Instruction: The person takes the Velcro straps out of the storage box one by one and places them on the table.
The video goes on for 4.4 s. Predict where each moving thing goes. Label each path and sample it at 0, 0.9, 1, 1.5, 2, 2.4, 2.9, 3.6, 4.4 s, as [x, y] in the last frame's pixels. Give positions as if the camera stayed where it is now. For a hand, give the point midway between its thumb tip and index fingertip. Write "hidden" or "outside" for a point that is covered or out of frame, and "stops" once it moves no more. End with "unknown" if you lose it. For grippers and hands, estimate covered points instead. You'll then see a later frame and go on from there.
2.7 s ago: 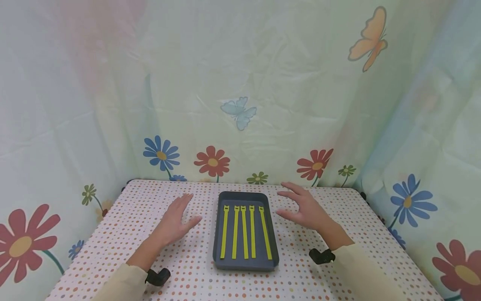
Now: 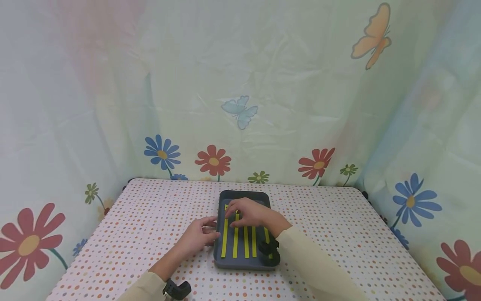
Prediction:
right hand: [238, 223] [235, 228] [235, 228] [235, 228] [234, 230] stops

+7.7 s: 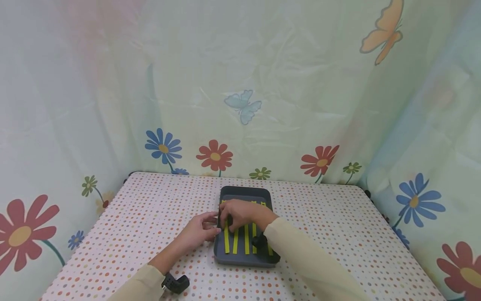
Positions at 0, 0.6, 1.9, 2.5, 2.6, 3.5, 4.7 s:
yellow Velcro strap: [225, 227] [226, 228] [225, 224] [225, 225] [224, 224] [225, 215] [250, 184]
right hand: [237, 230] [237, 231] [236, 225] [236, 226] [235, 226] [236, 213] [259, 182]

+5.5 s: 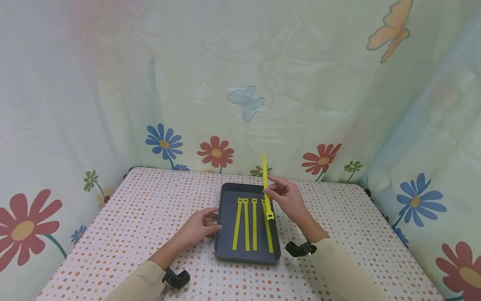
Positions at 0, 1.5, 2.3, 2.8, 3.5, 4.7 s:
yellow Velcro strap: [266, 188] [289, 219] [290, 220] stops
right hand: [276, 182] [301, 216] [300, 219] [300, 219] [299, 221] [300, 213]

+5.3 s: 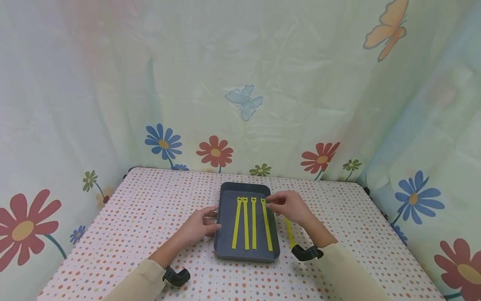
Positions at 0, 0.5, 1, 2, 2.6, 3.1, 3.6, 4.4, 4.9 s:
right hand: [277, 204] [260, 208] [249, 216] [245, 223] [244, 224] [245, 225] [245, 224] stops

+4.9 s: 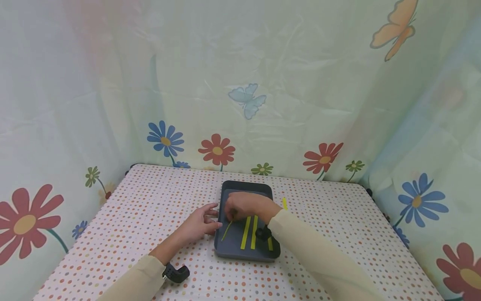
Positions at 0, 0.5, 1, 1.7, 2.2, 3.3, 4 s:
yellow Velcro strap: [232, 218] [237, 202] [250, 194] [262, 192] [270, 193] [284, 197] [293, 198]
right hand: [242, 221] [246, 205] [254, 193] [269, 186] [279, 186] [293, 189] [306, 191]

